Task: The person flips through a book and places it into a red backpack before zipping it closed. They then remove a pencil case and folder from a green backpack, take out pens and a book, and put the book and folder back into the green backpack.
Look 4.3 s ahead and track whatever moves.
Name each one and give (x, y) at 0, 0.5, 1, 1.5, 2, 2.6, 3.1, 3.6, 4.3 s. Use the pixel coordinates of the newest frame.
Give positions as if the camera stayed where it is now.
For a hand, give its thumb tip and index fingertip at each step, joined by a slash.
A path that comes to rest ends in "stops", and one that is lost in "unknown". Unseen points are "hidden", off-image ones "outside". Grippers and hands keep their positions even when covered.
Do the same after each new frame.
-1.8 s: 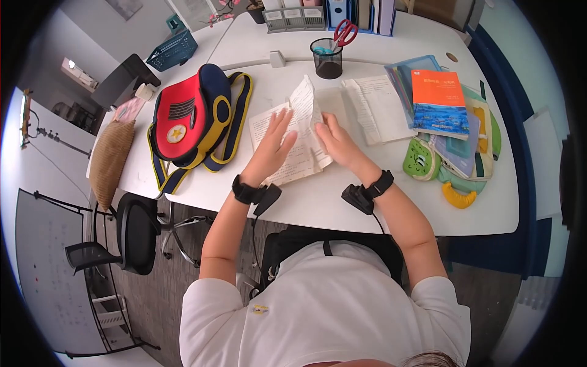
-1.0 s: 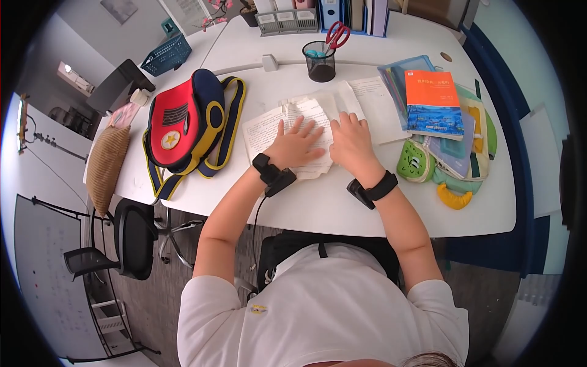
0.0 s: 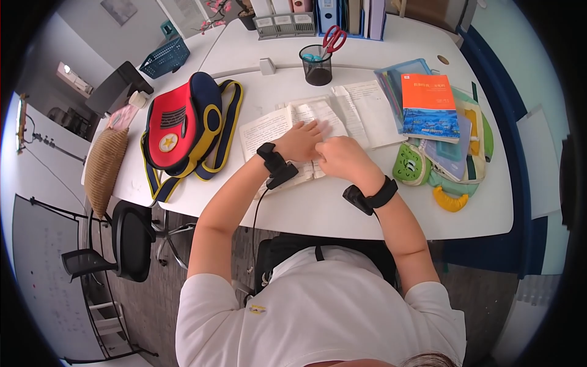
worn book with crumpled printed pages: (294, 143) (297, 142) (297, 142) (301, 145) (300, 142) (299, 145) (299, 145) (299, 145) (301, 133)
left hand: (320, 154)/(331, 127) (322, 151)/(330, 123) (314, 161)/(315, 132) (266, 139)/(261, 125) (237, 146)/(243, 144) (261, 150)/(267, 146) (270, 143)/(260, 131) (264, 133)/(266, 134) (268, 107)/(253, 75)
right hand: (325, 157)/(327, 156) (327, 160)/(328, 158) (323, 162)/(325, 162) (363, 128)/(368, 125) (354, 127)/(361, 132) (296, 173)/(297, 141) (300, 178)/(303, 142) (298, 183)/(302, 144) (326, 140)/(326, 111)

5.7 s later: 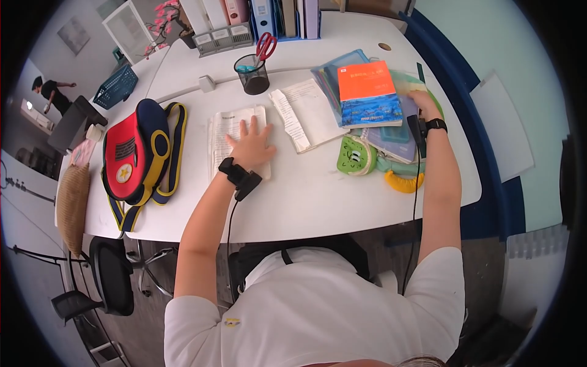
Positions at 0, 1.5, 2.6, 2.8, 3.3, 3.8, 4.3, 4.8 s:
white book with torn cover: (309, 114) (309, 114) (308, 114) (300, 101) (255, 130) (257, 134) (258, 138) (261, 138)
translucent plastic book cover: hidden (233, 130) (234, 137) (232, 144) (223, 153) (219, 156) stops
left hand: (269, 150)/(268, 126) (207, 133)/(222, 129) (191, 128)/(196, 117) (183, 142)/(189, 133) (179, 157)/(185, 147) (178, 163)/(183, 153) (191, 161)/(183, 143) (228, 166)/(222, 152)
right hand: (408, 93)/(406, 95) (268, 103)/(267, 106) (311, 120)/(311, 115) (314, 107)/(318, 108) (250, 160)/(238, 141) (242, 169)/(236, 149) (275, 132)/(291, 123) (272, 130)/(287, 127)

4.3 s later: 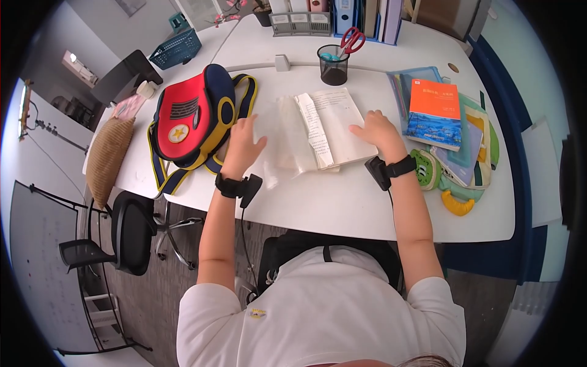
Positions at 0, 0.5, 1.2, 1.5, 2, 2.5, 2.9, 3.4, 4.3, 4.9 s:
translucent plastic book cover: (292, 140) (293, 138) (290, 138) (291, 136) (292, 136) (287, 141) (282, 145) (282, 147) (282, 155) (267, 144)
left hand: (262, 135)/(257, 115) (300, 149)/(296, 134) (300, 148)/(291, 136) (296, 144)/(282, 129) (289, 142)/(281, 128) (277, 134)/(271, 119) (272, 133)/(269, 121) (275, 130)/(271, 120) (283, 158)/(287, 145) (241, 126)/(250, 122)
right hand: (353, 127)/(368, 122) (350, 124)/(364, 125) (356, 119)/(365, 123) (361, 115)/(367, 119) (362, 110)/(375, 116) (317, 127)/(305, 119) (306, 146)/(300, 134) (307, 154)/(302, 143) (291, 153)/(286, 139) (303, 137)/(310, 112)

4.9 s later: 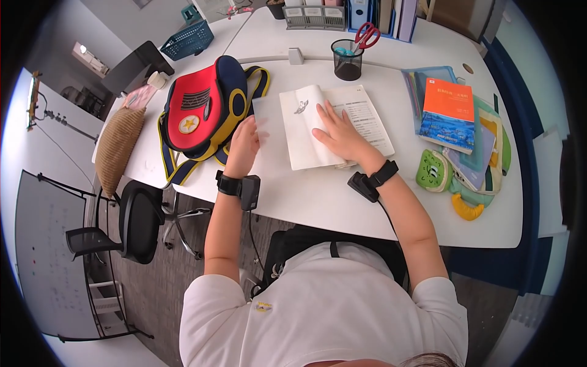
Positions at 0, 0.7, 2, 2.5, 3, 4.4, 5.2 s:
white book with torn cover: (336, 127) (330, 123) (323, 126) (329, 127) (321, 124) (298, 132) (303, 131)
translucent plastic book cover: (278, 138) (286, 120) (281, 127) (285, 127) (281, 129) (345, 126) (347, 125)
left hand: (252, 119)/(262, 115) (273, 111)/(302, 105) (250, 115)/(282, 111) (327, 157)/(331, 132) (328, 125)/(324, 113) (302, 124)/(308, 102) (323, 135)/(319, 113)
right hand: (315, 131)/(322, 107) (310, 123)/(317, 104) (357, 109)/(370, 102) (363, 121)/(375, 119) (350, 97)/(342, 95) (342, 139)/(335, 124) (333, 117)/(334, 90)

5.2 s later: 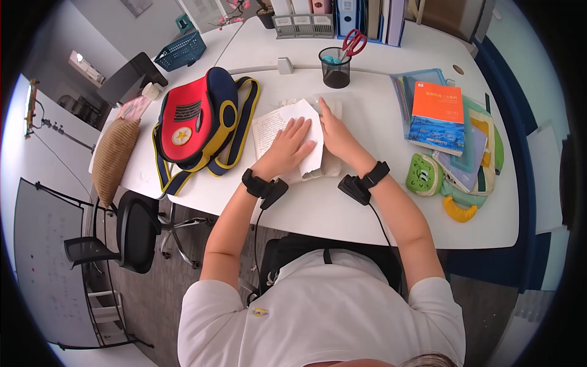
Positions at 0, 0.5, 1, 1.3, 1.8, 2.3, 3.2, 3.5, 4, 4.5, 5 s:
white book with torn cover: (292, 140) (290, 139) (292, 142) (296, 141) (299, 140) (301, 141) (304, 142) (304, 141) (304, 140) (306, 141) (315, 139)
translucent plastic book cover: (335, 133) (331, 127) (340, 131) (344, 129) (358, 123) (358, 123) (358, 123) (358, 123) (358, 123) (358, 123) hidden
left hand: (310, 145)/(306, 122) (311, 151)/(305, 121) (315, 148)/(314, 124) (321, 153)/(321, 125) (333, 144)/(333, 120) (336, 152)/(336, 124) (338, 154)/(346, 125) (316, 138)/(314, 109) (325, 141)/(314, 112) (326, 147)/(321, 117) (337, 152)/(337, 116)
right hand: (321, 126)/(321, 99) (306, 103)/(304, 93) (325, 121)/(320, 102) (332, 139)/(326, 122) (345, 153)/(338, 128) (338, 143)/(337, 126) (337, 144)/(333, 129) (334, 145)/(334, 133) (334, 141)/(335, 132) (333, 149)/(333, 137) (335, 147)/(333, 134)

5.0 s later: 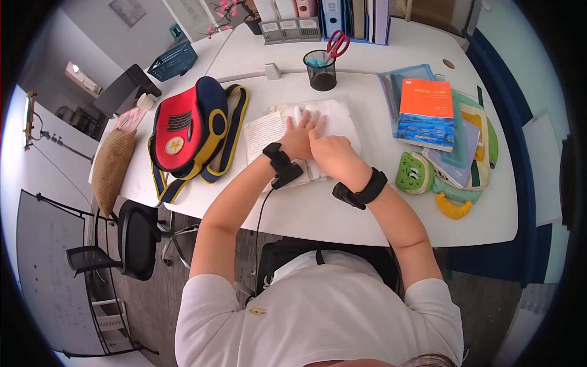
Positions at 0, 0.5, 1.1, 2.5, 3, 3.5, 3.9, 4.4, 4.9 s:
translucent plastic book cover: hidden hidden hidden hidden hidden (344, 137) (333, 124) (331, 129) (304, 137)
left hand: (325, 154)/(323, 119) (314, 160)/(311, 126) (304, 121)/(297, 100) (306, 124)/(302, 102) (308, 152)/(303, 124) (238, 153)/(242, 150) (250, 149)/(251, 148) (280, 106)/(277, 96) (272, 134)/(268, 127)
right hand: (320, 150)/(318, 137) (321, 153)/(318, 139) (321, 154)/(316, 138) (321, 151)/(317, 133) (319, 149)/(317, 138) (347, 131)/(357, 121) (336, 117)/(334, 103) (324, 119)/(323, 109) (329, 125)/(328, 107)

